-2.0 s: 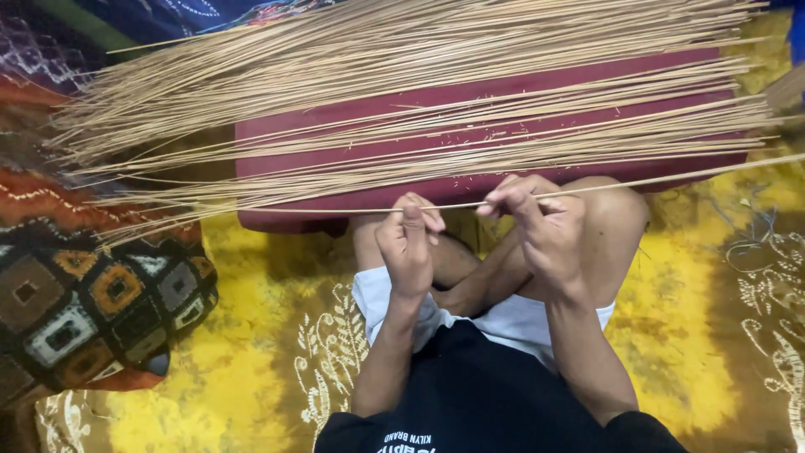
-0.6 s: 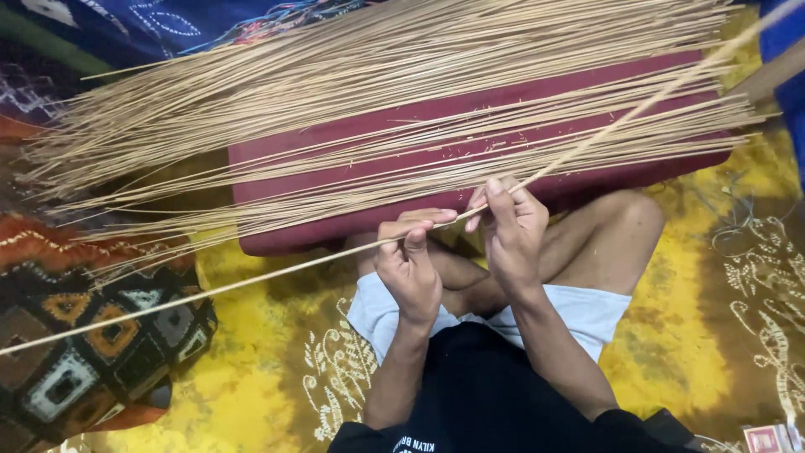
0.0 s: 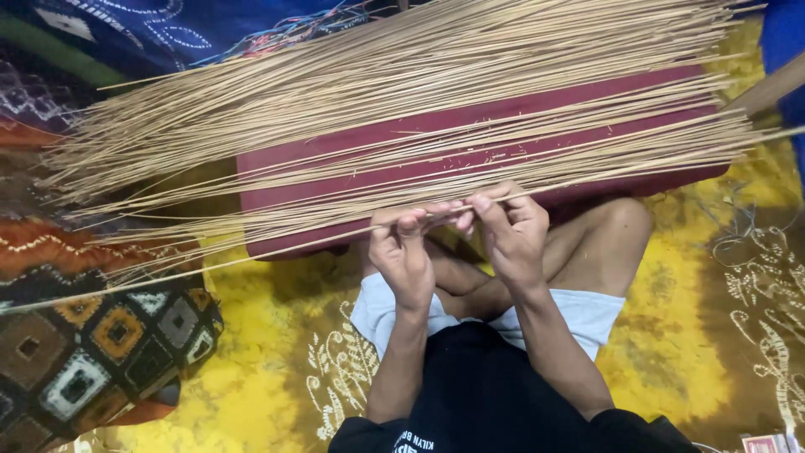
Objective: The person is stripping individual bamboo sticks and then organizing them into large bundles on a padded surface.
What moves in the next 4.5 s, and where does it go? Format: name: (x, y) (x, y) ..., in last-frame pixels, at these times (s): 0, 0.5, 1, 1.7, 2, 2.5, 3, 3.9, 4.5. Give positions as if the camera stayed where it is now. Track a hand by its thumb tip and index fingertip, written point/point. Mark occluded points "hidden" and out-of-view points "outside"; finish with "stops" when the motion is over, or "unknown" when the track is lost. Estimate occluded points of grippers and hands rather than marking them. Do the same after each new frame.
single long bamboo stick: (421, 219) (441, 204) (467, 199) (481, 192) (469, 188) (456, 188) (450, 194) (461, 197) (445, 200)
left hand: (403, 214)/(422, 214) (409, 202)/(426, 205) (457, 196)/(470, 204) (416, 200)/(427, 207) (436, 199)/(415, 167) (402, 200)/(427, 173) (377, 206)/(427, 186) (418, 190)/(440, 199) (441, 191)/(433, 189)
right hand: (479, 196)/(469, 202) (522, 176)/(495, 189) (514, 191)/(496, 199) (535, 182)/(514, 184) (537, 167)/(514, 174) (524, 166)/(503, 176) (529, 169)/(505, 179) (507, 179)/(485, 190) (494, 186)/(483, 192)

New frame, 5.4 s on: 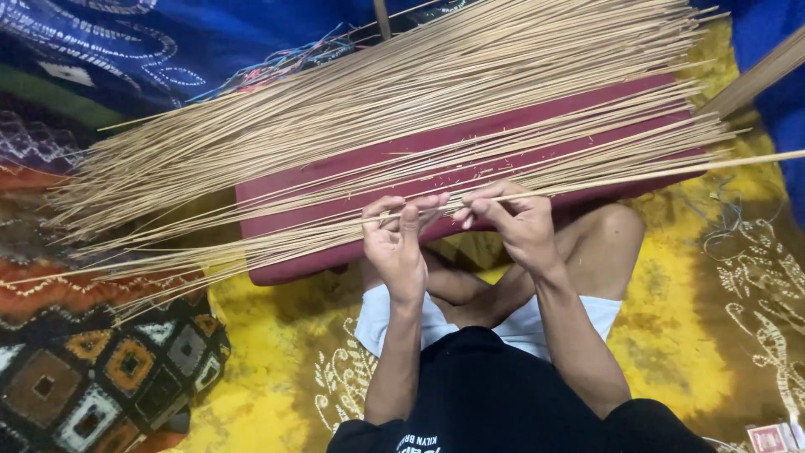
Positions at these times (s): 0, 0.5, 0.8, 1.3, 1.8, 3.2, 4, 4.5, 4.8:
single long bamboo stick: (421, 213) (390, 216) (391, 216) (355, 224) (335, 235) (277, 243) (290, 243) (292, 246) (293, 239)
left hand: (409, 203)/(398, 199) (389, 207)/(382, 210) (393, 207)/(384, 207) (405, 207)/(397, 208) (391, 213)/(385, 217) (443, 207)/(421, 203) (485, 210)/(481, 202) (500, 213)/(483, 180) (458, 206)/(460, 209)
right hand: (470, 203)/(461, 202) (473, 213)/(464, 205) (483, 207)/(472, 201) (478, 206)/(468, 201) (480, 205)/(469, 201) (511, 182)/(500, 186) (513, 188)/(503, 192) (521, 187)/(509, 190) (525, 184)/(513, 187)

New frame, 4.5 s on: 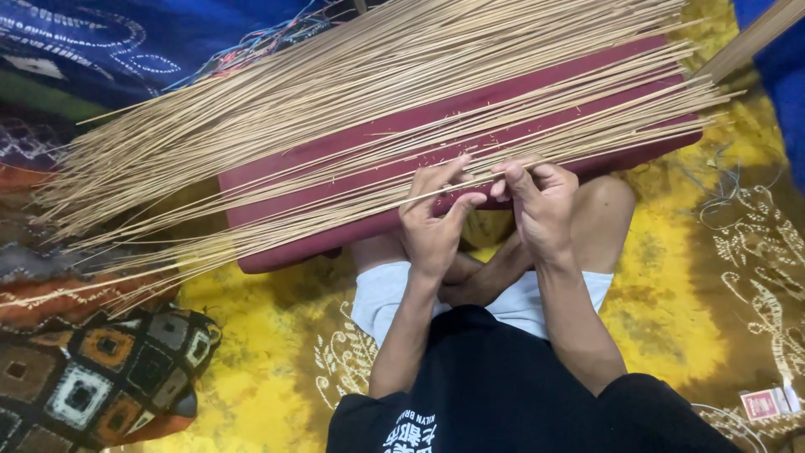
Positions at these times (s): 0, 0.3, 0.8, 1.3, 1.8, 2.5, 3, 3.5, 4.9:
single long bamboo stick: (277, 237) (278, 230) (275, 222) (287, 219) (293, 223) (288, 216) (291, 208) (290, 229) (282, 219)
left hand: (488, 193)/(469, 160) (446, 187)/(448, 191) (406, 206)/(397, 167) (422, 189)/(418, 185) (423, 188)/(439, 207) (408, 185)/(425, 187) (386, 185)/(403, 184) (405, 187)/(419, 183) (393, 186)/(405, 181)
right hand: (509, 165)/(498, 169) (514, 161)/(502, 165) (509, 159)/(501, 161) (481, 174)/(475, 178) (525, 162)/(496, 165) (545, 150)/(519, 164) (563, 160)/(526, 168) (534, 152)/(526, 160) (495, 184)/(492, 202)

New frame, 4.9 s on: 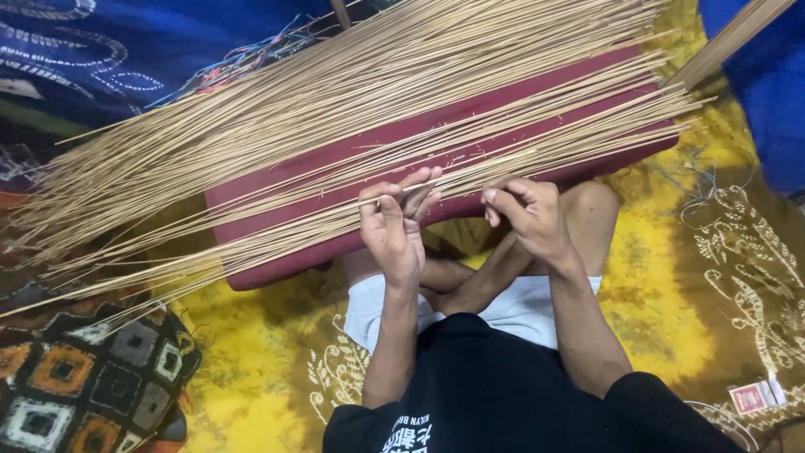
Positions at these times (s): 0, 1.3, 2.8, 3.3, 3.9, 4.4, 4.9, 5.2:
single long bamboo stick: (270, 232) (266, 234) (372, 164) hidden hidden hidden hidden hidden
small bundle of bamboo sticks: (371, 159) (371, 159) (371, 159) (380, 156) (375, 145) (382, 144) (412, 139) (424, 138)
left hand: (381, 195)/(394, 190) (418, 197)/(421, 185) (252, 202)/(267, 216) (333, 191)/(330, 160) (306, 175)/(303, 168) (307, 188)/(303, 178) (402, 169)/(372, 123) (405, 151)/(398, 142)
right hand: (482, 191)/(480, 208) (491, 173)/(486, 174) (642, 70)/(668, 72) (555, 125)/(546, 88) (553, 99)/(558, 93) (546, 107)/(557, 89) (571, 74)/(582, 95) (569, 63)/(572, 76)

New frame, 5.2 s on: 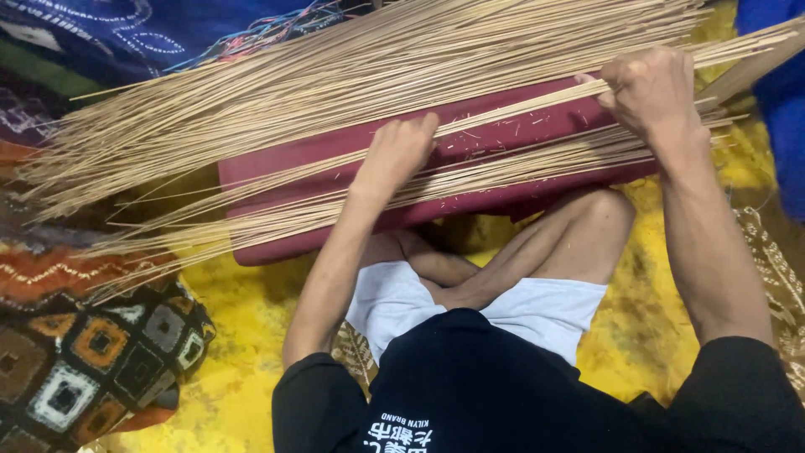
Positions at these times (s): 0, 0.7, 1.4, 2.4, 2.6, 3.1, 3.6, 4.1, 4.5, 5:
small bundle of bamboo sticks: (453, 127) (467, 108) (469, 122) (458, 89) (442, 81) (437, 80) (444, 58) (445, 103) (450, 117) (450, 109)
left hand: (426, 139)/(420, 129) (262, 175)/(230, 155) (410, 141)/(388, 139) (198, 188)/(173, 182) (225, 176)/(213, 163) (305, 149)/(313, 149) (337, 164)/(329, 170) (311, 90)/(283, 71) (308, 105)/(313, 112) (226, 105)/(225, 133)
right hand: (604, 61)/(605, 75) (602, 63)/(614, 72) (511, 119)/(555, 114) (548, 85)/(620, 90) (542, 80)/(604, 86) (538, 80)/(596, 83) (541, 66)/(596, 83) (515, 100)/(577, 107) (508, 112)/(567, 119) (513, 108)/(572, 114)

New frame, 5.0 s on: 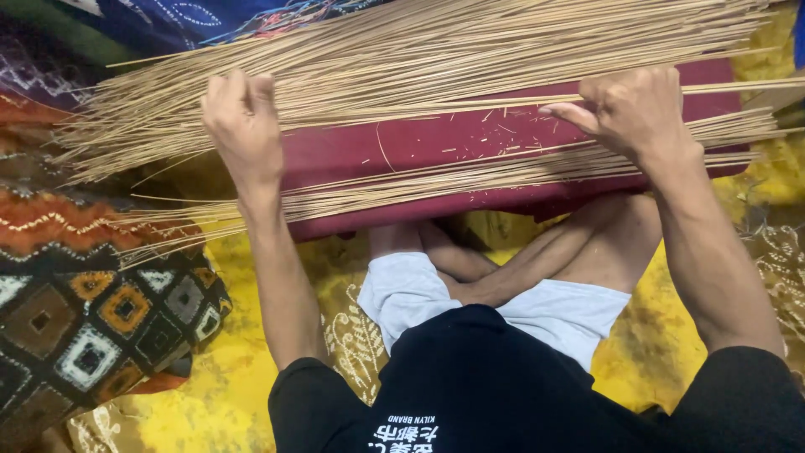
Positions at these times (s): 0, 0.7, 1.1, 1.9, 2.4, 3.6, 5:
small bundle of bamboo sticks: (484, 104) (491, 107) (509, 112) (500, 115) (497, 116) (455, 120) (457, 122)
left hand: (262, 87)/(257, 115) (308, 103)/(311, 111) (393, 123)/(368, 147) (453, 147)/(426, 117) (441, 126)/(417, 94) (428, 133)/(393, 132) (461, 127)/(432, 123)
right hand: (548, 107)/(609, 118) (536, 114)/(600, 117) (532, 116)/(589, 118) (534, 117)/(590, 116) (506, 126)/(556, 121) (626, 78)/(639, 105) (782, 43)/outside

